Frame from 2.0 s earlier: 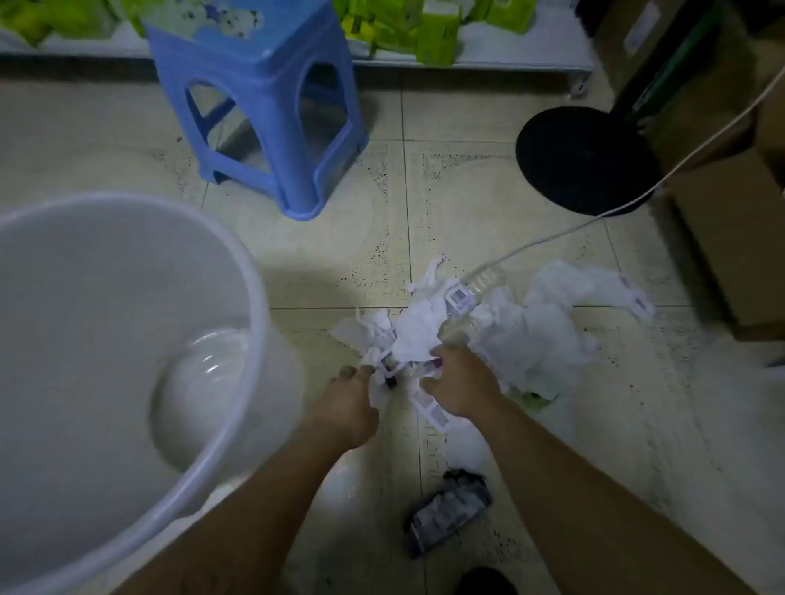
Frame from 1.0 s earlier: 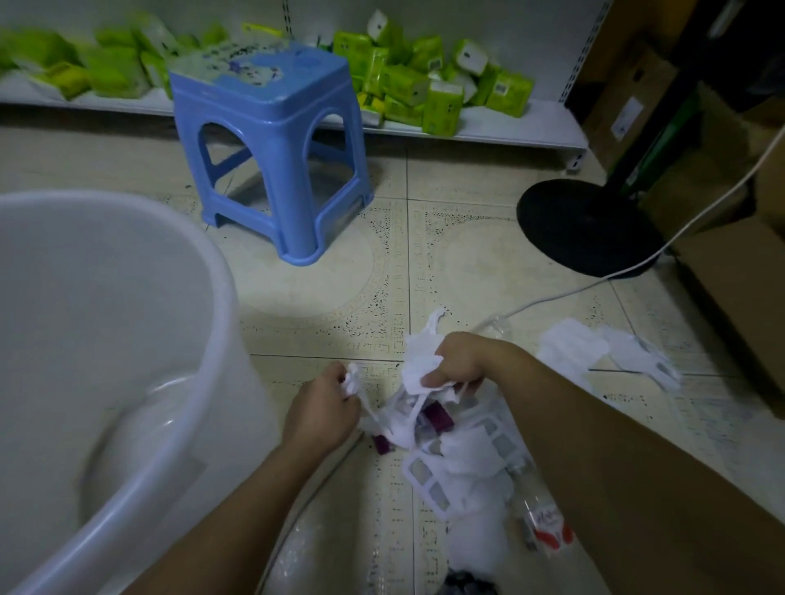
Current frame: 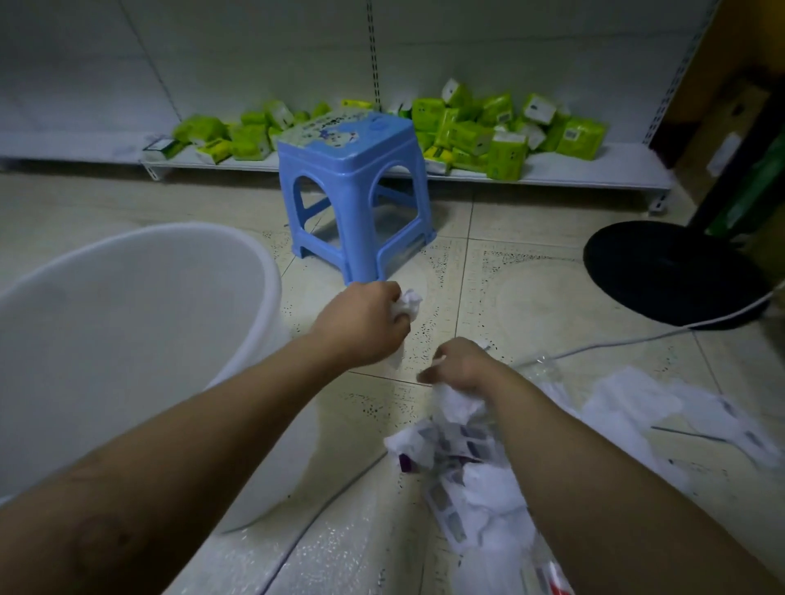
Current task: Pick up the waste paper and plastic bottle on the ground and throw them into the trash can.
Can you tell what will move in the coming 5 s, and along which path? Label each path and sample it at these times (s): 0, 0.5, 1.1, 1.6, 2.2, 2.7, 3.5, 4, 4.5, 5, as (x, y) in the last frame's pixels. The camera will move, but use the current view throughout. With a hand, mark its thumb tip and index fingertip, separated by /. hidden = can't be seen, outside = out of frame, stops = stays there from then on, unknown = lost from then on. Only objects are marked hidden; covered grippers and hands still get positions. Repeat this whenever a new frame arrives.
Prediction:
small crumpled white tissue: (406, 305) (366, 269) (263, 279) (126, 317) (126, 317) (126, 317) (126, 317) (126, 317) (126, 317) hidden
white tissue wad: (454, 395) (449, 326) (376, 304) (192, 364) (192, 364) (192, 364) (192, 364) (192, 364) (192, 364) hidden
thin white tissue piece: (411, 444) (411, 444) (411, 444) (411, 444) (411, 444) (411, 444) (393, 425) (348, 323) (124, 341) hidden
crumpled white tissue: (493, 487) (493, 487) (493, 487) (493, 487) (493, 487) (493, 487) (455, 480) (419, 341) (151, 329) hidden
left hand: (408, 307)/(392, 319) (355, 257)/(353, 274) (253, 265)/(238, 283) (124, 340)/(133, 289) (427, 398)/(432, 351) (419, 463)/(427, 416) (382, 417)/(391, 396) (351, 270)/(348, 272) (136, 316)/(139, 311) (304, 326)/(303, 271)
right hand: (412, 371)/(431, 373) (419, 342)/(424, 326) (346, 269)/(337, 296) (169, 305)/(171, 237) (464, 398)/(472, 318) (457, 512)/(474, 473) (471, 479)/(459, 474) (424, 321)/(412, 328) (166, 341)/(167, 326) (384, 342)/(391, 289)

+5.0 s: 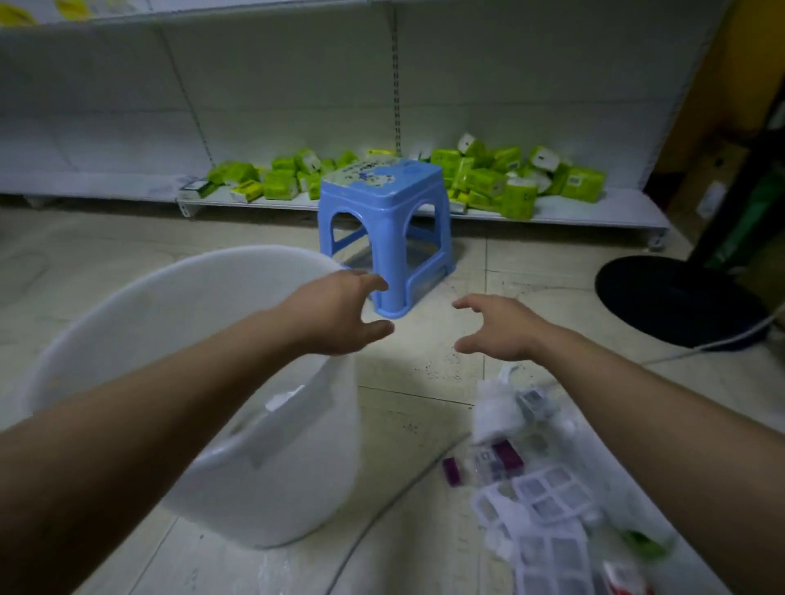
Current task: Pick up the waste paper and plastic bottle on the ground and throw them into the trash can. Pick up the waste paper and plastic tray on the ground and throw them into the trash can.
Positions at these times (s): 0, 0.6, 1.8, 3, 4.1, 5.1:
clear bottle with purple label: (504, 456) (504, 456) (450, 401) (228, 266) hidden hidden
clear bottle with white label: (536, 400) (536, 400) (529, 409) (307, 297) hidden hidden
white tissue sheet: hidden hidden hidden hidden (567, 506) (544, 470)
left hand: (395, 324)/(387, 280) (504, 467)/(494, 431) (447, 431)/(429, 393) (231, 301)/(192, 284) (547, 441)/(534, 403) (520, 429)/(534, 434)
right hand: (454, 345)/(452, 301) (568, 447)/(566, 424) (543, 410)/(510, 391) (281, 251)/(306, 275) (568, 445)/(571, 396) (619, 442)/(611, 442)

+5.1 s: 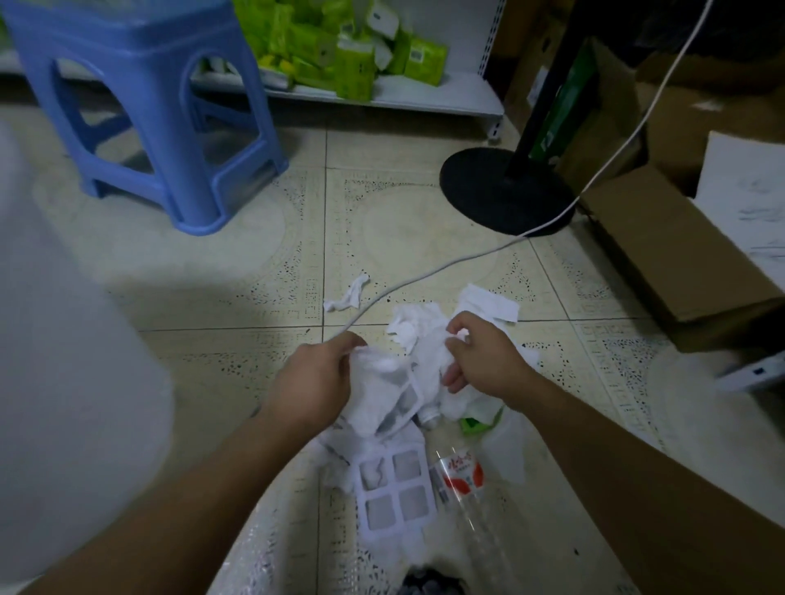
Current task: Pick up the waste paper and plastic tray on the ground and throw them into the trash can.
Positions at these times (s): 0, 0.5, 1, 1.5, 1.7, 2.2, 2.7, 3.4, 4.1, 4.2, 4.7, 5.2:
white tissue sheet: (372, 386) (253, 195) outside outside hidden hidden hidden hidden hidden hidden hidden hidden
white tissue and plastic grid tray bunch: (442, 356) (428, 244) outside outside hidden hidden hidden hidden hidden hidden hidden hidden
white tissue scrap: hidden hidden hidden hidden hidden hidden hidden (470, 375) (422, 285) (383, 261) hidden hidden
crumpled white tissue: hidden hidden hidden hidden hidden (583, 483) (583, 483) (566, 460) (532, 320) (508, 238) outside hidden
left hand: (344, 346)/(361, 347) (249, 165)/(256, 149) outside outside outside (531, 402)/(513, 331) (504, 448)/(501, 403) (481, 393)/(475, 390) (422, 293)/(424, 268) (376, 234)/(381, 243) outside outside
right hand: (450, 337)/(443, 338) (371, 173)/(355, 172) outside outside outside (550, 382)/(570, 304) (548, 500)/(564, 450) (558, 483)/(554, 451) (508, 337)/(496, 313) (490, 270)/(487, 254) outside (89, 193)/(125, 94)

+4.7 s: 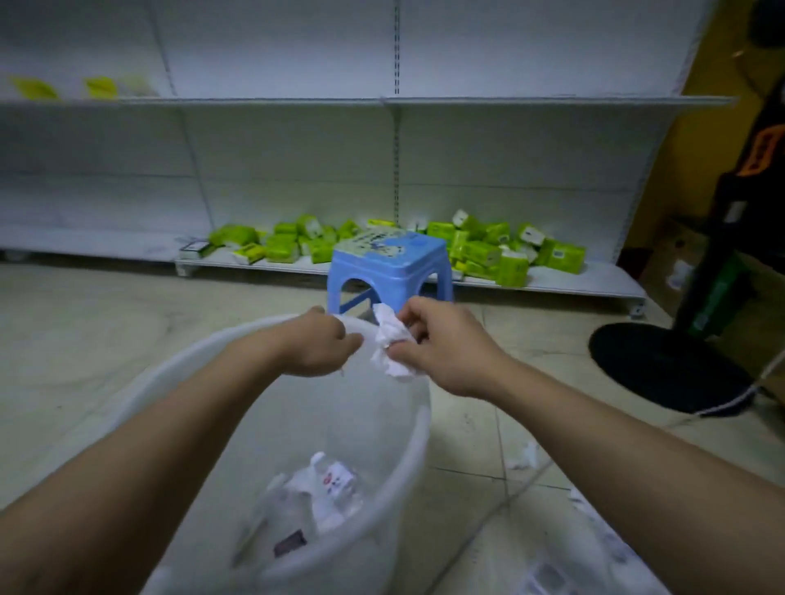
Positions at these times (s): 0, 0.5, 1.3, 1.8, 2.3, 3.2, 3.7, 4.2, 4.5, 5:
small twisted tissue strip: (526, 458) (526, 458) (526, 458) (526, 458) (516, 474) (319, 340) hidden hidden hidden hidden
ragged white tissue: (595, 493) (595, 493) (595, 493) (595, 493) (586, 482) (385, 330) hidden hidden hidden hidden
white plastic grid tray: (550, 587) (550, 587) (550, 587) (550, 587) (550, 587) (550, 587) (550, 587) (550, 587) (550, 587) outside
crumpled paper ball: (622, 537) (622, 537) (622, 537) (622, 537) (622, 537) (622, 537) (622, 537) (622, 537) (622, 537) (624, 565)
left hand: (353, 330)/(338, 354) (439, 379)/(435, 343) (580, 513)/(558, 481) (541, 495)/(535, 472) (512, 469)/(514, 465) (343, 330)/(333, 325) (510, 381)/(495, 357) (564, 560)/(539, 532) outside/(530, 553) outside/(520, 570)
right hand: (387, 351)/(396, 337) (466, 389)/(470, 335) (643, 535)/(632, 504) (590, 526)/(573, 506) (580, 496)/(570, 485) (395, 327)/(394, 315) (500, 396)/(495, 365) (616, 539)/(610, 504) (612, 562)/(610, 523) (613, 563)/(609, 546)

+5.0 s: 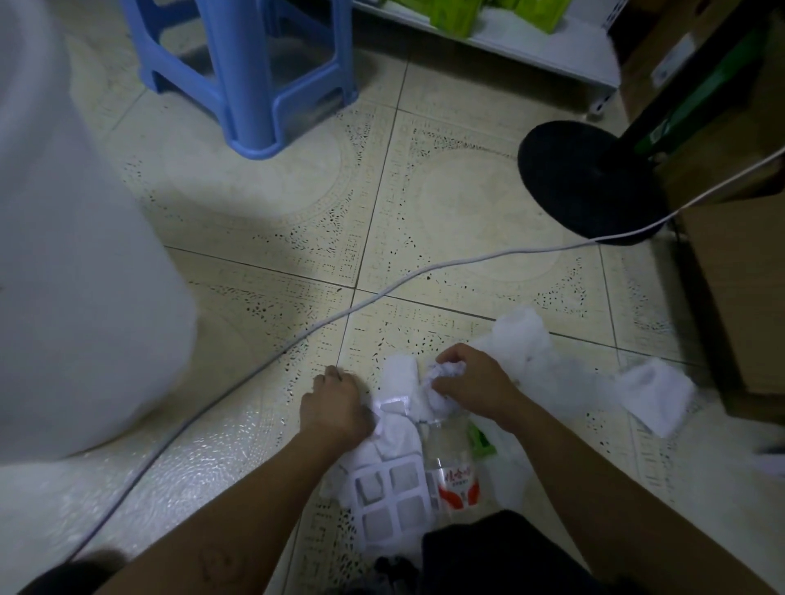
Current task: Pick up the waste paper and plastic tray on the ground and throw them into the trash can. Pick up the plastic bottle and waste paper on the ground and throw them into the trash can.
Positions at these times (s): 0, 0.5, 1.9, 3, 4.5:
white plastic grid tray: (386, 409) (387, 384) outside hidden hidden
crumpled paper ball: (444, 382) (451, 387) outside hidden hidden
clear bottle with red label: (454, 481) (454, 481) (454, 481) (454, 481) (440, 364)
left hand: (371, 411)/(343, 375) (371, 386)/(357, 380) outside (388, 400)/(388, 310) (500, 375)/(489, 209)
right hand: (431, 380)/(436, 364) (448, 373)/(455, 360) unknown

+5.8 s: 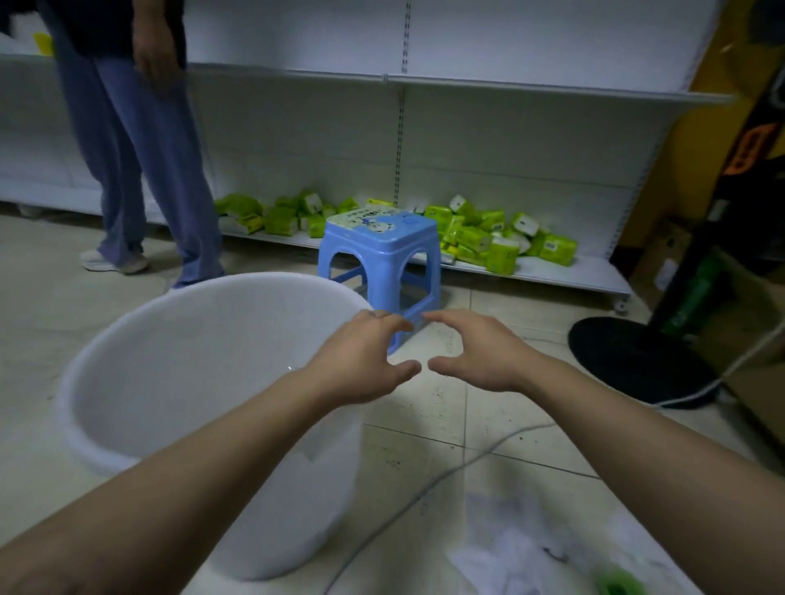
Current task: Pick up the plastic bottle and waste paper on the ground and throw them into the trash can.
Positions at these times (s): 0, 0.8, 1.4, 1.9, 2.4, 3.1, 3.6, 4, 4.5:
white tissue piece: hidden (531, 571) (509, 524) (476, 471) (397, 331) hidden hidden hidden hidden
small green carton: (619, 583) (619, 583) outside (607, 571) (500, 371) hidden hidden hidden hidden
white plastic grid tray: (483, 553) (483, 553) (483, 553) (483, 553) (483, 553) (483, 553) (483, 553) (483, 553) (499, 542)
left hand: (423, 362)/(415, 320) (522, 588)/(515, 534) (500, 535)/(493, 538) (458, 446)/(467, 454) (392, 323)/(378, 344) (307, 356)/(307, 321) (495, 445)/(489, 404) outside/(509, 538) (508, 572)/(506, 565)
right hand: (426, 362)/(422, 309) outside/(599, 561) outside (580, 557)/(567, 551) (477, 358)/(474, 373) (359, 360)/(365, 310) (535, 457)/(517, 397) outside/(636, 590) outside

